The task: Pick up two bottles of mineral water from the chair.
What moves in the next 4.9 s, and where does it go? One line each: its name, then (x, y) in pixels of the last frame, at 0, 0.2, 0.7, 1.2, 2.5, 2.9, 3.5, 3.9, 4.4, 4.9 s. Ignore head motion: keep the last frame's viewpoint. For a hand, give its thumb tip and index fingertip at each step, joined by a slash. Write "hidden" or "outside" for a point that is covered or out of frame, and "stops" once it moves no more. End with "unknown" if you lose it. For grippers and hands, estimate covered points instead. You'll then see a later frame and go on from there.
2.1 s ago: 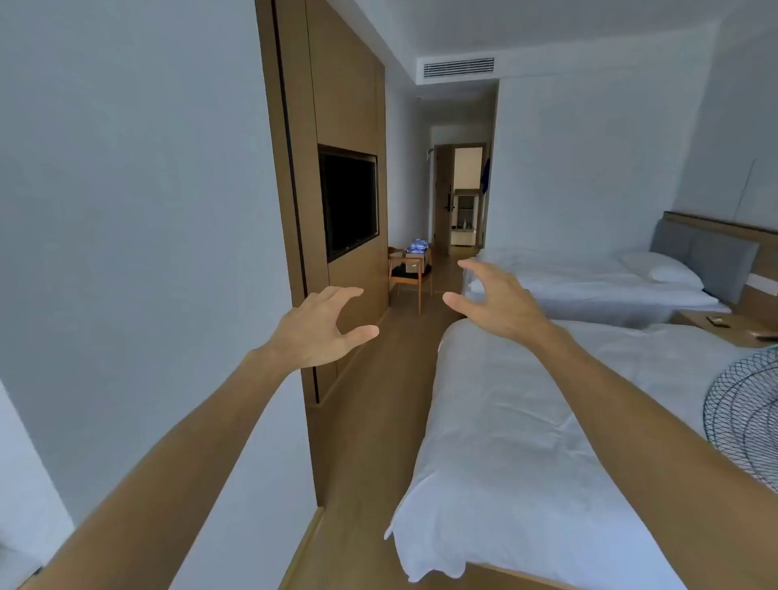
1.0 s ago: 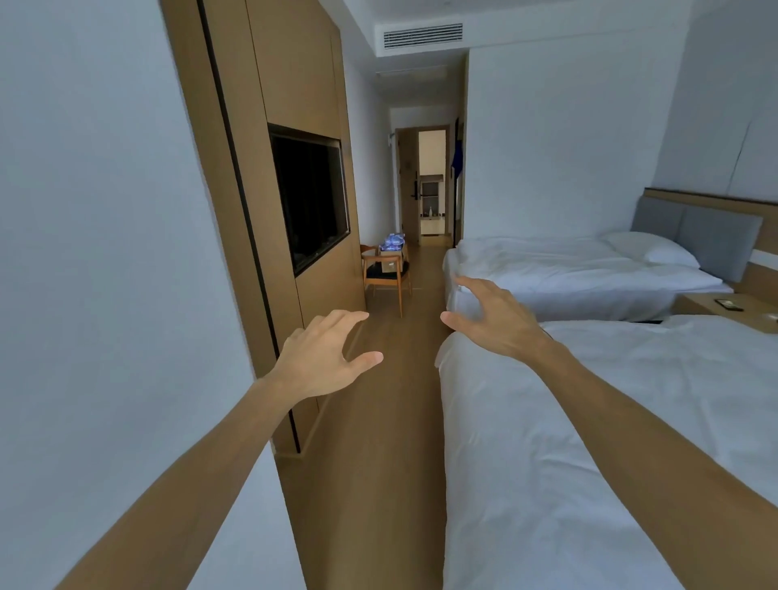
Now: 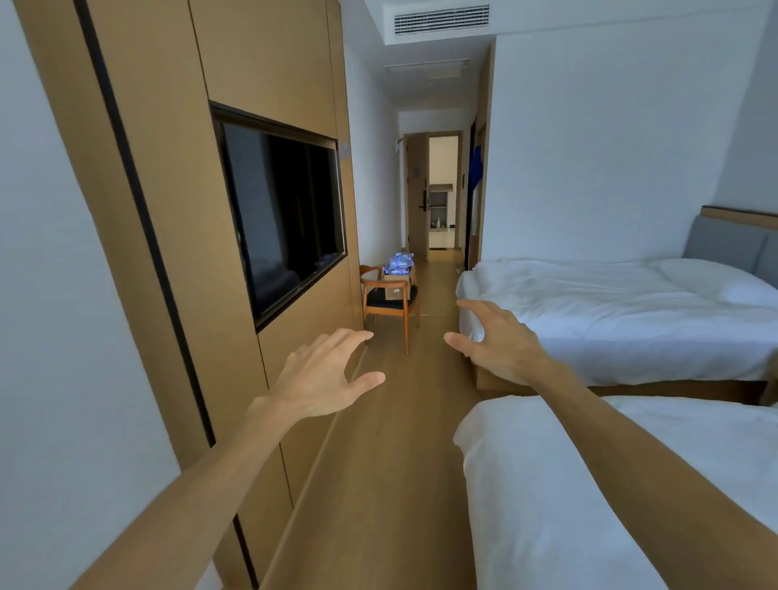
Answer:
left hand: (384, 372)/(372, 328) (385, 321)/(376, 291) (408, 278)/(403, 262) (420, 250)/(415, 239) (423, 224)/(418, 219) (419, 226)/(416, 222) (414, 227)/(411, 225) (410, 228)/(406, 227) (397, 238)/(394, 239) (391, 252)/(389, 255)
right hand: (447, 331)/(459, 298) (435, 295)/(447, 272) (443, 269)/(452, 255) (445, 243)/(452, 234) (436, 219)/(439, 215) (428, 223)/(431, 220) (420, 225)/(422, 223) (414, 228)/(413, 228) (405, 241)/(404, 242) (408, 252)/(410, 257)

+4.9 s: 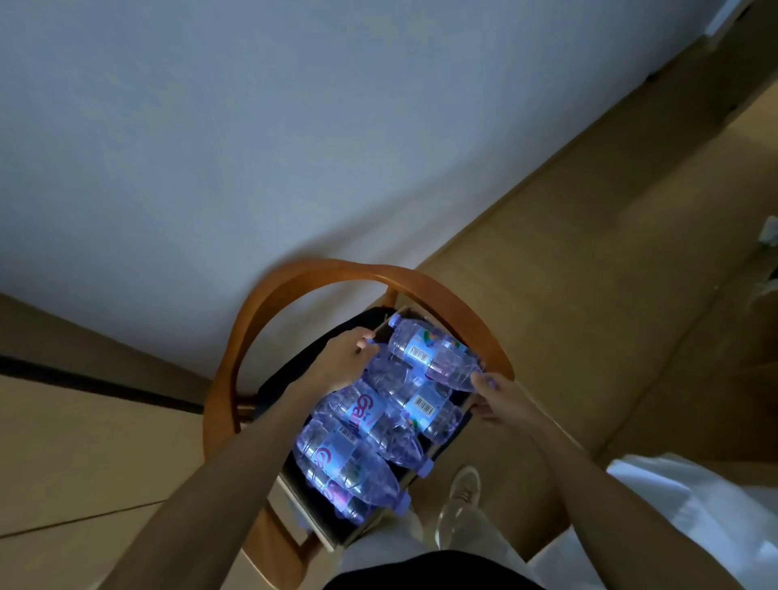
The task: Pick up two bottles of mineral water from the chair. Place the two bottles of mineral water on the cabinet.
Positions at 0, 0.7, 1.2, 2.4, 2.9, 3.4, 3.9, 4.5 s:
mineral water bottle with blue label: (435, 354) (435, 343) (434, 307) outside hidden hidden hidden hidden
left hand: (375, 343)/(373, 337) (381, 346)/(365, 362) (407, 350)/(401, 356) unknown
right hand: (470, 377)/(470, 393) (479, 344)/(496, 363) (471, 295)/(482, 310) unknown

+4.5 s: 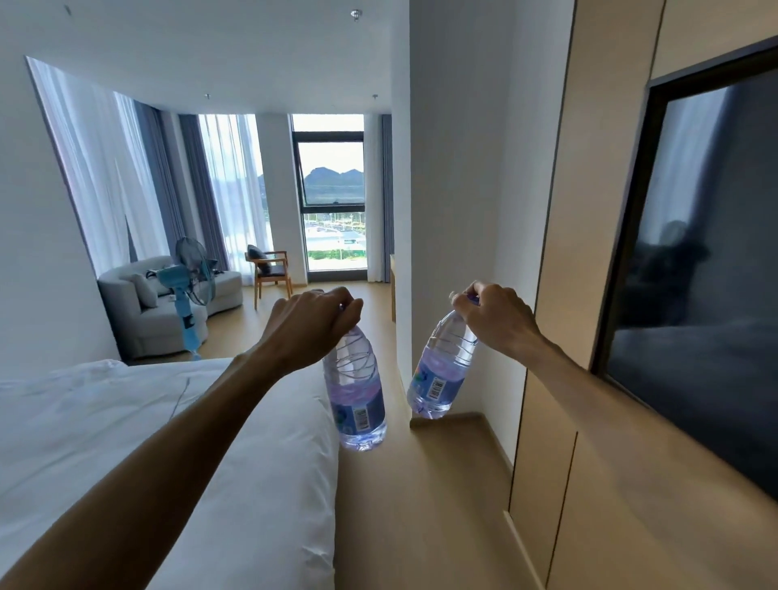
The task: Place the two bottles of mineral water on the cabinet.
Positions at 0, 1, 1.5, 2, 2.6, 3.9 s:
mineral water bottle with blue label: (444, 364) (393, 274) (373, 256) (363, 250) (356, 239) (364, 227)
mineral water bottle with blue label: (354, 387) (360, 277) (346, 257) (342, 250) (340, 238) (352, 225)
left hand: (359, 300)/(348, 308) (356, 240)/(349, 248) (344, 229)/(339, 236) (341, 228)/(336, 234) (337, 219)/(333, 226) (352, 213)/(349, 217)
right hand: (457, 295)/(463, 308) (396, 242)/(401, 249) (375, 231)/(379, 236) (365, 229)/(368, 233) (358, 222)/(361, 226) (367, 216)/(369, 219)

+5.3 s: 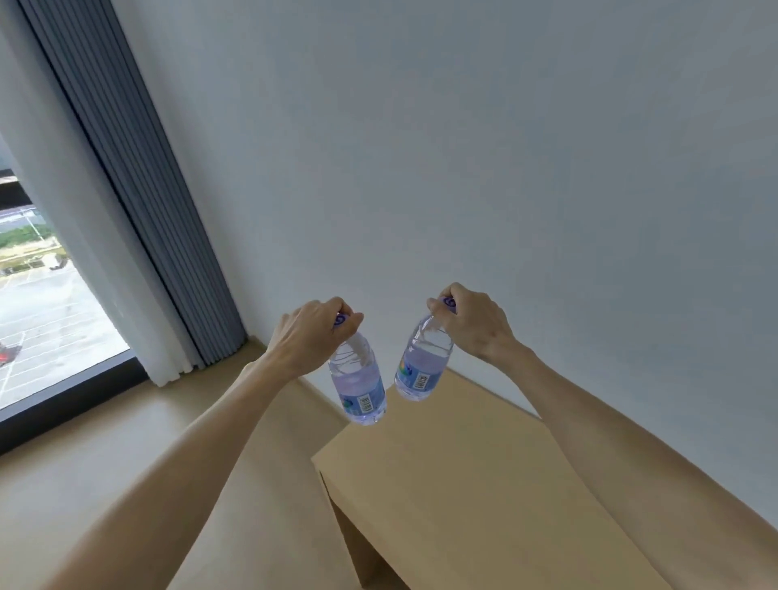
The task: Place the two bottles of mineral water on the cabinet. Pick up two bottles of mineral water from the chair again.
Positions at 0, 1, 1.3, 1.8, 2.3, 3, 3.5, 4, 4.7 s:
mineral water bottle with blue label: (424, 356) (483, 350) (484, 356) (496, 373) (493, 371) (489, 363) hidden hidden hidden
mineral water bottle with blue label: (356, 376) (448, 332) (455, 336) (466, 352) (465, 351) (464, 324) hidden hidden hidden
left hand: (356, 310)/(346, 321) (471, 325)/(469, 328) (480, 331)/(481, 332) (460, 373)/(458, 359) (455, 360)/(457, 354) (748, 378)/(762, 372) unknown
right hand: (433, 297)/(442, 308) (498, 335)/(502, 335) (492, 343)/(499, 340) (484, 396)/(510, 389) (491, 387)/(506, 386) outside unknown

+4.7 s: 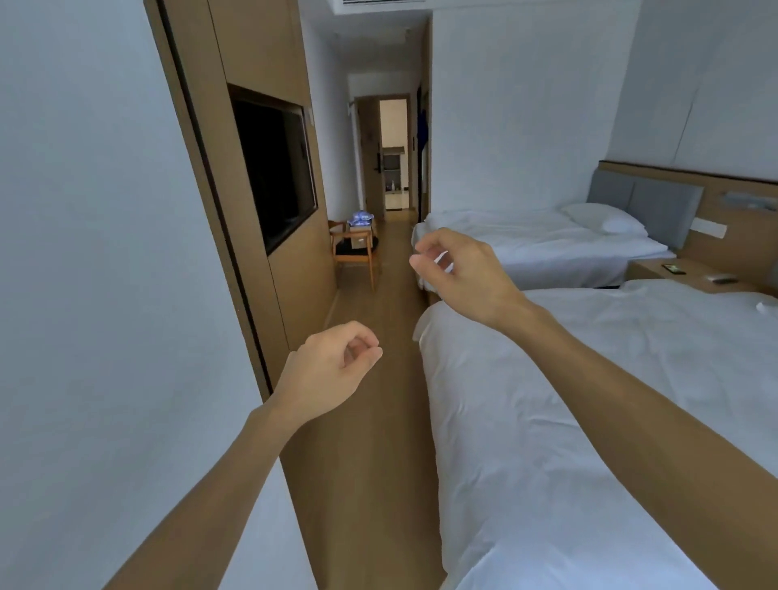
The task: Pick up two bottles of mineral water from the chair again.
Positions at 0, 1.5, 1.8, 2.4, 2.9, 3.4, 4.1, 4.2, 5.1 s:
left hand: (378, 348)/(376, 344) (363, 211)/(362, 209) (363, 204)/(361, 202) (363, 191)/(363, 190) (370, 187)/(370, 185) (371, 186)/(370, 185) (374, 186)/(374, 186) (374, 187)/(374, 186) (365, 204)/(365, 205)
right hand: (415, 255)/(415, 248) (374, 186)/(376, 184) (372, 185)/(374, 182) (374, 177)/(376, 176) (380, 173)/(382, 173) (378, 175)/(379, 175) (381, 177)/(381, 177) (381, 178)/(381, 179) (368, 200)/(367, 201)

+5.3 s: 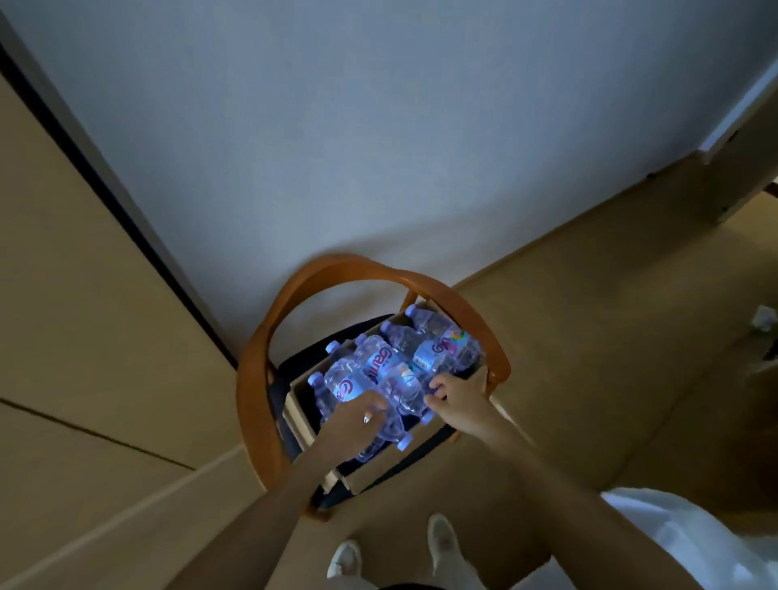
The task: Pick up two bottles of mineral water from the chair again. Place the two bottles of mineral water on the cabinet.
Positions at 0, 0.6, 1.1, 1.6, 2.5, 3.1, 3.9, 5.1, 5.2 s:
mineral water bottle with blue label: (357, 389) (360, 399) (339, 387) (98, 433) hidden hidden hidden hidden hidden
mineral water bottle with blue label: (391, 371) (390, 372) (389, 351) (205, 334) hidden hidden hidden hidden hidden
left hand: (380, 409)/(384, 410) (409, 426)/(406, 439) (357, 425)/(378, 453) (72, 510)/(112, 527) unknown
right hand: (425, 395)/(432, 387) (413, 416)/(418, 420) (419, 378)/(432, 391) (259, 340)/(279, 354) unknown

